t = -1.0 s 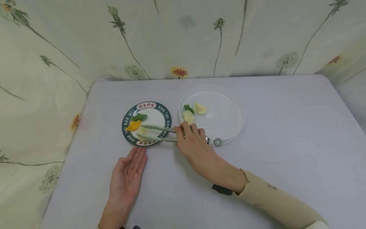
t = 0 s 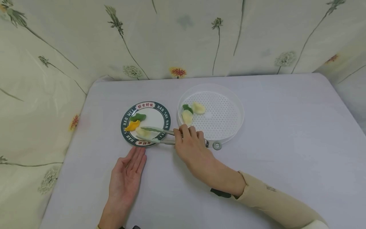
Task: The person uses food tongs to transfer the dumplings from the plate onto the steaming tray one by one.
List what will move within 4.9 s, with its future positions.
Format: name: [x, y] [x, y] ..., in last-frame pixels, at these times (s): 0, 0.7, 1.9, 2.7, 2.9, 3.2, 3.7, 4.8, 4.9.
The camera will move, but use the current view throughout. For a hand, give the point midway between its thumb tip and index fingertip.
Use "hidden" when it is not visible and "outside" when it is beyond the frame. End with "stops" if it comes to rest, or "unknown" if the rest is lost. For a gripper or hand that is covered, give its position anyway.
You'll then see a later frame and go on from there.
green-tipped metal food tongs: [177, 137] [176, 136] [184, 138] [190, 137] [190, 135] [197, 134] [231, 129] [239, 134] [240, 134]
white dumpling: [143, 133] [142, 133] [148, 132] [153, 130] [153, 128] [156, 125] [189, 111] [201, 118] [201, 118]
right hand: [187, 138] [186, 137] [191, 140] [198, 140] [198, 139] [203, 136] [234, 130] [244, 134] [244, 134]

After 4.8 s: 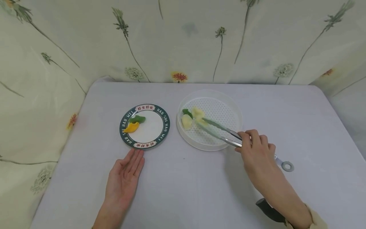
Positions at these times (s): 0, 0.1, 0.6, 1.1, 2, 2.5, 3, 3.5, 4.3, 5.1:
green-tipped metal food tongs: [238, 140] [238, 141] [243, 142] [239, 139] [211, 131] [191, 133] [175, 132] [163, 129] [166, 129] [176, 133]
yellow dumpling: [132, 128] [132, 128] [132, 128] [132, 128] [132, 128] [132, 128] [132, 128] [132, 128] [133, 130] [140, 134]
right hand: [242, 141] [243, 141] [246, 141] [242, 139] [215, 133] [197, 135] [185, 133] [175, 129] [178, 129] [183, 135]

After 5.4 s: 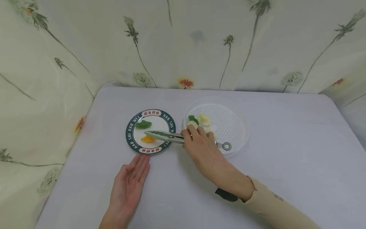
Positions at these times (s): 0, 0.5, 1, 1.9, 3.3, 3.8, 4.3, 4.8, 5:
green-tipped metal food tongs: [185, 139] [184, 142] [185, 140] [214, 129] [242, 123] [240, 121] [213, 125] [181, 127] [176, 128]
yellow dumpling: [148, 139] [151, 138] [148, 142] [174, 122] [208, 114] stops
right hand: [190, 142] [191, 144] [191, 142] [219, 131] [246, 124] [243, 122] [217, 126] [188, 129] [186, 129]

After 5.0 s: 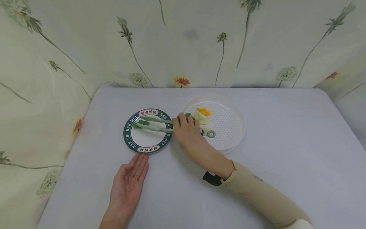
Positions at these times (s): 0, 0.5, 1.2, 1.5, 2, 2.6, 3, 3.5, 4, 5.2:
green-tipped metal food tongs: [173, 127] [169, 128] [173, 132] [177, 131] [192, 129] [214, 128] [225, 128] [245, 130] [257, 134] [233, 140]
green dumpling: [142, 123] [140, 124] [143, 127] [146, 126] [158, 121] [175, 116] [186, 115] [204, 112] [209, 122] [209, 122]
right hand: [183, 127] [179, 129] [182, 132] [185, 132] [197, 131] [217, 130] [230, 130] [249, 131] [260, 134] [237, 139]

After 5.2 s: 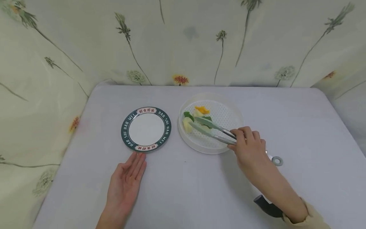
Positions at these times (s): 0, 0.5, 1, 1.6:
green-tipped metal food tongs: [231, 139] [212, 143] [185, 145] hidden
right hand: [236, 138] [217, 142] [192, 148] unknown

